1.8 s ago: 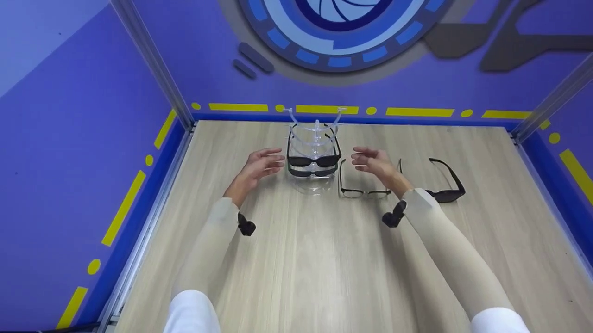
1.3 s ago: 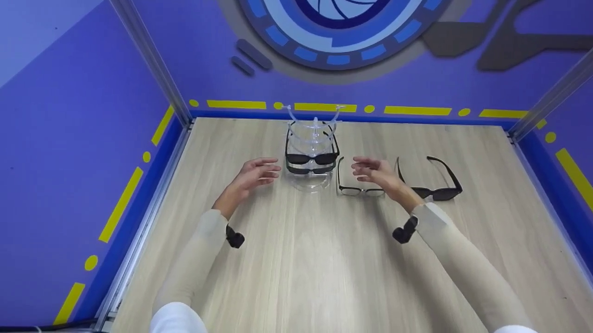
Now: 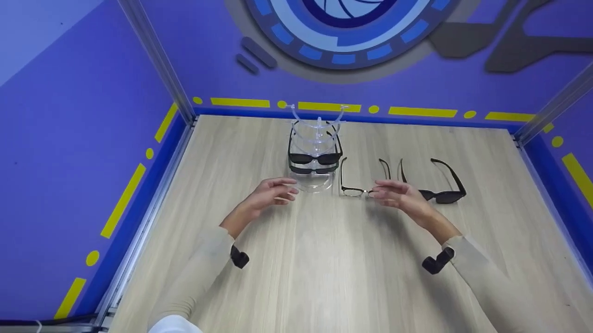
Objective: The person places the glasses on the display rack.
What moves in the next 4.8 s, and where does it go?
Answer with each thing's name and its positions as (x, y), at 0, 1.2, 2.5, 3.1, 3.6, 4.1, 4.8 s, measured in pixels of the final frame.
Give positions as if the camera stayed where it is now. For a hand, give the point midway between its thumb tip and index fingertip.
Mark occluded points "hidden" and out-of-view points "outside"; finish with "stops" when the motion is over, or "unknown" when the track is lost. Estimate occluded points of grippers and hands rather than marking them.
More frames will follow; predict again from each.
thin-framed clear eyeglasses: (365, 191) (365, 191) (365, 191) (366, 190) (363, 194) (362, 198) (366, 205)
left hand: (297, 190) (330, 200) (342, 186) (345, 184) (347, 185) (345, 187) (345, 193)
right hand: (379, 192) (400, 196) (406, 189) (395, 187) (392, 188) (390, 194) (397, 197)

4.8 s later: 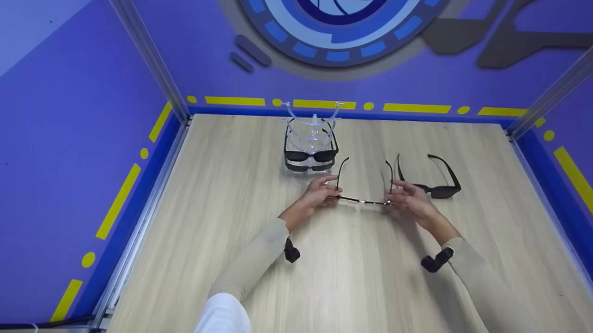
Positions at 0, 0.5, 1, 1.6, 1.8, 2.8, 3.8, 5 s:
thin-framed clear eyeglasses: (362, 201) (370, 201) (377, 202) (376, 203) (375, 203) (363, 201) (353, 198) (332, 185)
left hand: (341, 189) (348, 188) (353, 188) (351, 189) (350, 188) (335, 184) (323, 180) (302, 169)
right hand: (392, 193) (402, 193) (409, 193) (410, 193) (409, 193) (399, 187) (387, 183) (365, 169)

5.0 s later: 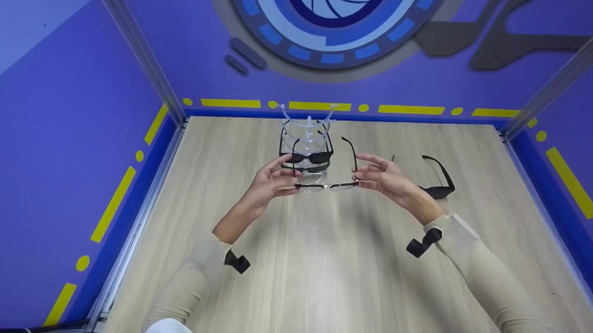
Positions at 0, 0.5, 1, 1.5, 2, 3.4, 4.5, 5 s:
thin-framed clear eyeglasses: (327, 186) (322, 175) (319, 168) (313, 161) (310, 153) (307, 142) stops
left hand: (297, 171) (292, 163) (291, 158) (287, 152) (286, 143) (285, 136) (284, 138) (275, 142)
right hand: (360, 170) (353, 160) (351, 154) (346, 148) (344, 141) (339, 134) (340, 136) (349, 141)

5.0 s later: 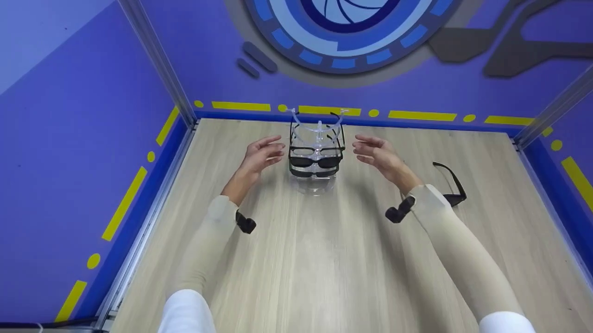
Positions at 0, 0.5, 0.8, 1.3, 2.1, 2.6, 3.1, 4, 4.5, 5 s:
left hand: (284, 146) (277, 159) (277, 168) (285, 179) (307, 186) (324, 194) (340, 201) (368, 205) (385, 204) (399, 200)
right hand: (359, 146) (370, 161) (373, 170) (380, 179) (407, 180) (429, 179) (456, 184) (480, 194) stops

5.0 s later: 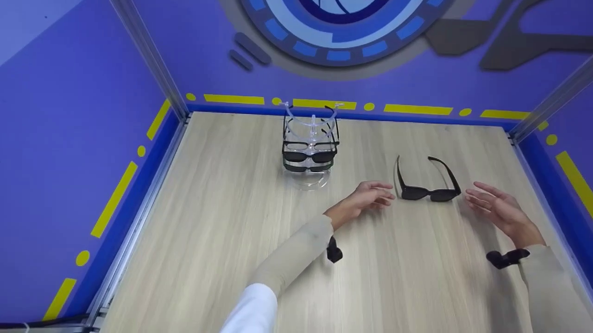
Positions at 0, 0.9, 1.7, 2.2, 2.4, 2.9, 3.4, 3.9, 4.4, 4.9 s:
thick-framed black sunglasses: (429, 192) (429, 192) (424, 197) (428, 202) (426, 204) (425, 211) (421, 217) (412, 219) (410, 219) (407, 219)
left hand: (394, 195) (397, 191) (400, 189) (403, 190) (404, 189) (402, 194) (397, 199) (387, 198) (384, 199) (381, 198)
right hand: (477, 193) (467, 192) (457, 194) (459, 198) (458, 200) (457, 202) (453, 206) (445, 205) (442, 206) (439, 205)

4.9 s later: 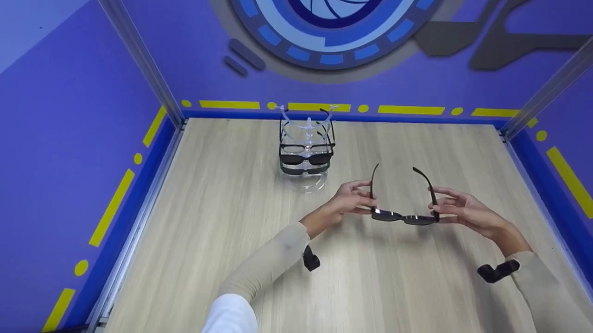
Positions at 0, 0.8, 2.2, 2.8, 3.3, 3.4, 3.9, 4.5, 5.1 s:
thick-framed black sunglasses: (404, 217) (400, 215) (394, 194) (394, 186) (389, 178) (388, 175) (374, 168) (355, 157) (332, 147)
left hand: (378, 197) (372, 194) (361, 174) (360, 164) (353, 156) (352, 155) (339, 146) (320, 138) (298, 130)
right hand: (435, 203) (432, 198) (430, 177) (432, 170) (428, 160) (427, 157) (412, 149) (391, 138) (367, 128)

